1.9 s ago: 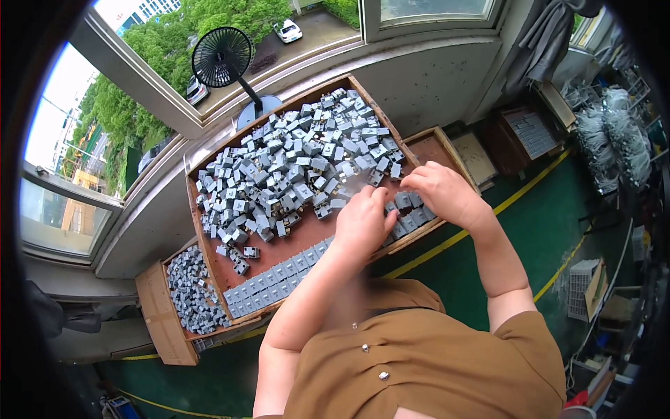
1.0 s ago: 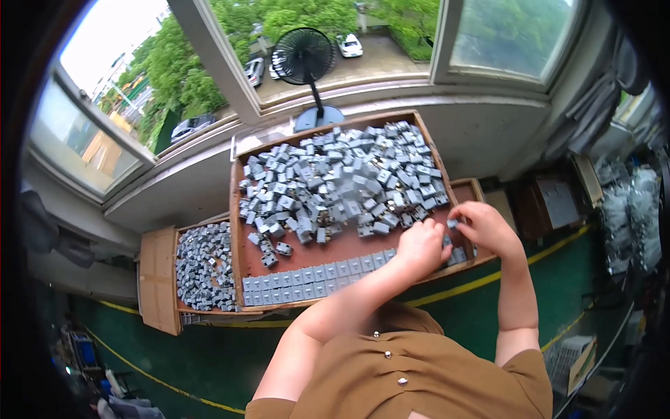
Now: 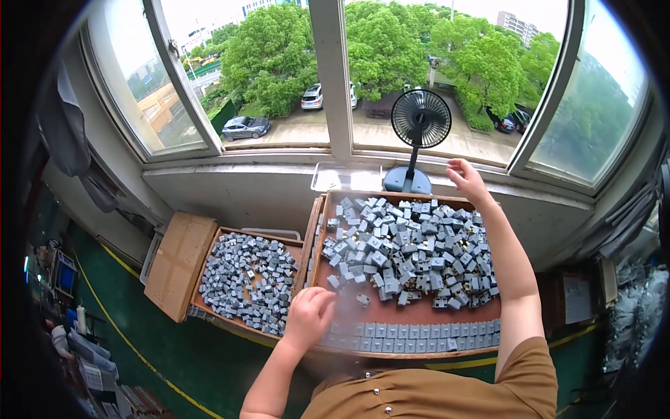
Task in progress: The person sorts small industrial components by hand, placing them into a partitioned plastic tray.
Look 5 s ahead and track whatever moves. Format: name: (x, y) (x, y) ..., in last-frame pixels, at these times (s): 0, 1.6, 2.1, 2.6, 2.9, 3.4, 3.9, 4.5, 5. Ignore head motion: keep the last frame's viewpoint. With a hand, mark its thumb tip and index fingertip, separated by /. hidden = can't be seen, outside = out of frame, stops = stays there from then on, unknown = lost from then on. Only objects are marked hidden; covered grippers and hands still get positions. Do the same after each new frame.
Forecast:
small gray switch block: (362, 300) (362, 300) (343, 302) (337, 307) (338, 306) hidden hidden hidden hidden
small gray switch block: hidden hidden hidden hidden hidden hidden (358, 299) (356, 313) hidden
small gray switch block: hidden hidden hidden hidden hidden hidden (370, 279) (370, 279) (374, 298)
left hand: (336, 301)/(336, 295) (334, 292)/(335, 277) (331, 304)/(331, 299) (331, 304)/(331, 297) (339, 310)/(338, 299) (350, 288)/(353, 277) (349, 304)/(357, 293) (350, 310)/(352, 300) (356, 310)/(352, 303)
right hand: (451, 170)/(451, 164) (383, 273)/(382, 268) (353, 309)/(353, 302) (349, 305)/(356, 303) (359, 294)/(362, 288) (360, 308)/(363, 301) (371, 305)/(372, 300) (375, 302)/(374, 299) (382, 300)/(381, 292)

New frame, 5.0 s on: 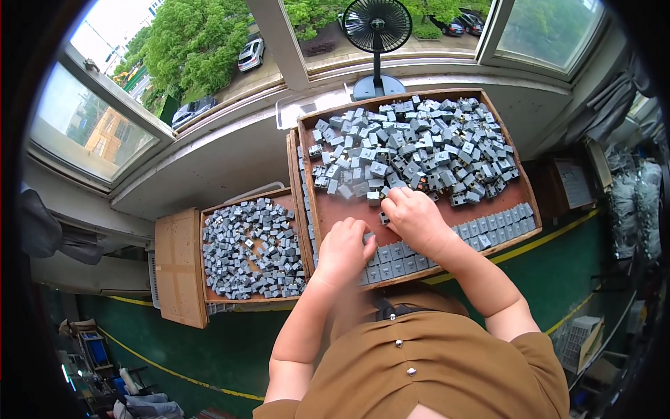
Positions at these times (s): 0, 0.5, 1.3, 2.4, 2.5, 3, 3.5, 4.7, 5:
small gray switch block: (385, 218) (391, 233) (395, 231) hidden hidden hidden hidden hidden hidden
small gray switch block: hidden hidden (400, 219) (409, 219) (406, 227) (417, 225) (414, 226) hidden hidden
small gray switch block: hidden hidden hidden (417, 205) (420, 210) (426, 199) (429, 219) (430, 218) hidden
small gray switch block: hidden hidden hidden hidden hidden hidden hidden (454, 200) (467, 204)
left hand: (370, 238)/(364, 231) (378, 234)/(370, 223) (387, 235)/(384, 225) (410, 229)/(398, 212) (406, 232)/(395, 215) (419, 230)/(412, 215) (417, 231)/(410, 214) (435, 223)/(424, 213) (443, 200)/(451, 184)
right hand: (393, 218)/(391, 209) (392, 225)/(395, 218) (406, 207)/(403, 188) (420, 212)/(424, 201) (425, 214)/(424, 205) (430, 206)/(434, 195) (434, 221)/(434, 212) (456, 205)/(458, 198) (468, 210)/(468, 203)

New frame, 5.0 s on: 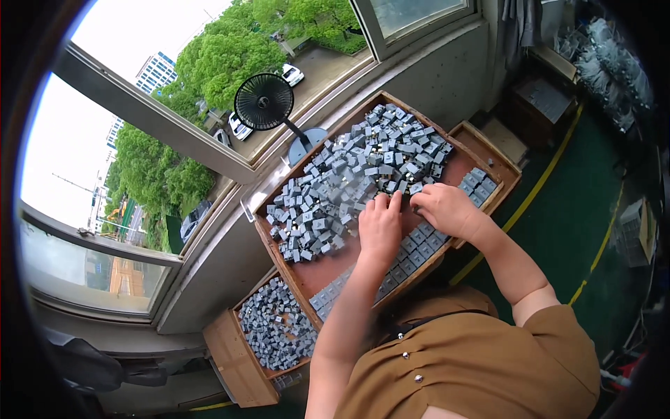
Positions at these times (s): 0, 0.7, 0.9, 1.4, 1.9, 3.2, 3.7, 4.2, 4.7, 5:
small gray switch block: hidden hidden (412, 190) (430, 199) (420, 199) (416, 214) hidden hidden hidden hidden
left hand: (398, 213)/(396, 196) (402, 229)/(388, 219) (411, 224)/(397, 212) (416, 212)/(402, 202) (416, 218)/(406, 209) (420, 218)/(404, 212) (436, 204)/(424, 196) (422, 197)/(405, 192) (415, 205)/(404, 197) (434, 207)/(422, 195)
right hand: (421, 210)/(417, 204) (418, 207)/(415, 202) (418, 193)/(416, 188) (436, 197)/(432, 189) (424, 202)/(425, 193) (431, 196)/(434, 189) (417, 164)/(424, 159) (400, 170)/(401, 164) (407, 195)/(408, 194) (453, 169)/(447, 162)

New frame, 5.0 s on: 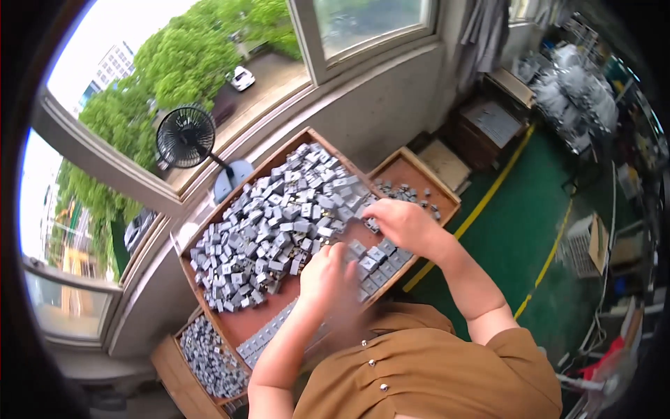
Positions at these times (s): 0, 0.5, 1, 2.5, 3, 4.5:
small gray switch block: (371, 223) (365, 233) (357, 254) hidden hidden hidden
small gray switch block: hidden hidden (361, 234) (382, 229) (379, 232) hidden
small gray switch block: hidden hidden hidden (357, 194) (367, 212) hidden
left hand: (354, 261)/(342, 247) (362, 261)/(347, 251) (364, 265)/(347, 248) (377, 239)/(359, 234) (379, 234)/(368, 233) (236, 314)/(230, 310)
right hand: (373, 226)/(366, 217) (372, 240)/(369, 226) (371, 236)/(362, 227) (382, 216)/(380, 212) (378, 208)/(372, 200) (233, 288)/(219, 284)

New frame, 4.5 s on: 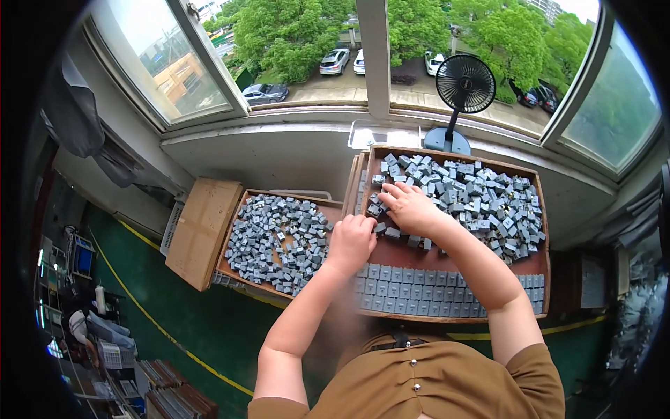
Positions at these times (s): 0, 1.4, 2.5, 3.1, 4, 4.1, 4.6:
small gray switch block: hidden (397, 205) (395, 203) (373, 223) stops
small gray switch block: hidden hidden hidden hidden (394, 239) (394, 239) (398, 256)
left hand: (372, 231)/(372, 224) (381, 258)/(383, 249) (373, 232)/(374, 224) (376, 245)/(374, 236) (386, 252)/(385, 246) (386, 252)/(385, 246) (398, 258)/(400, 247)
right hand: (393, 211)/(383, 197) (400, 231)/(399, 224) (396, 209)/(393, 201) (403, 219)/(407, 212) (427, 263)/(416, 259) (428, 263)/(418, 259) (430, 257)/(428, 245)

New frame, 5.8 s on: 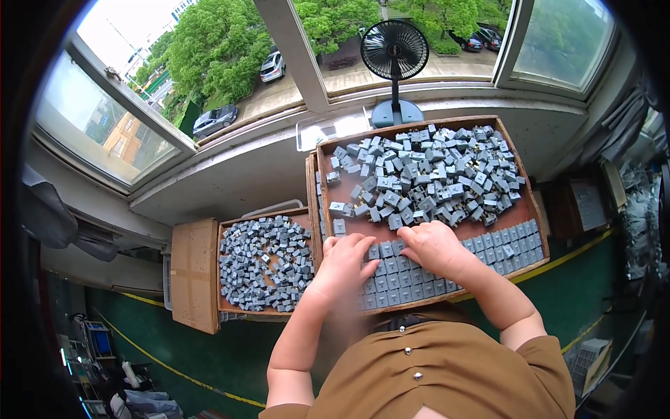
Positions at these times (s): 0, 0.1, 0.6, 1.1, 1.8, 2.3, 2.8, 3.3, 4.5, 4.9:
small gray switch block: hidden (394, 222) (393, 221) (408, 243) hidden hidden hidden hidden hidden hidden
small gray switch block: hidden hidden hidden hidden (412, 226) (416, 236) (403, 238) (413, 243) hidden hidden
small gray switch block: hidden hidden hidden hidden hidden hidden hidden hidden (449, 228) (429, 235)
left hand: (373, 260)/(374, 238) (373, 259)/(373, 239) (393, 253)/(387, 238) (408, 248)/(398, 239) (408, 241)/(400, 234) (397, 241)/(390, 236) (400, 247)/(392, 239) (410, 250)/(414, 234) (431, 229)/(420, 214) (431, 242)/(422, 228)
right hand: (405, 250)/(406, 238) (402, 254)/(403, 241) (402, 233)/(396, 217) (431, 239)/(430, 206) (419, 231)/(420, 222) (407, 224)/(411, 218) (406, 236)/(413, 226) (437, 243)/(436, 237) (449, 234)/(456, 225) (439, 220)/(441, 205)

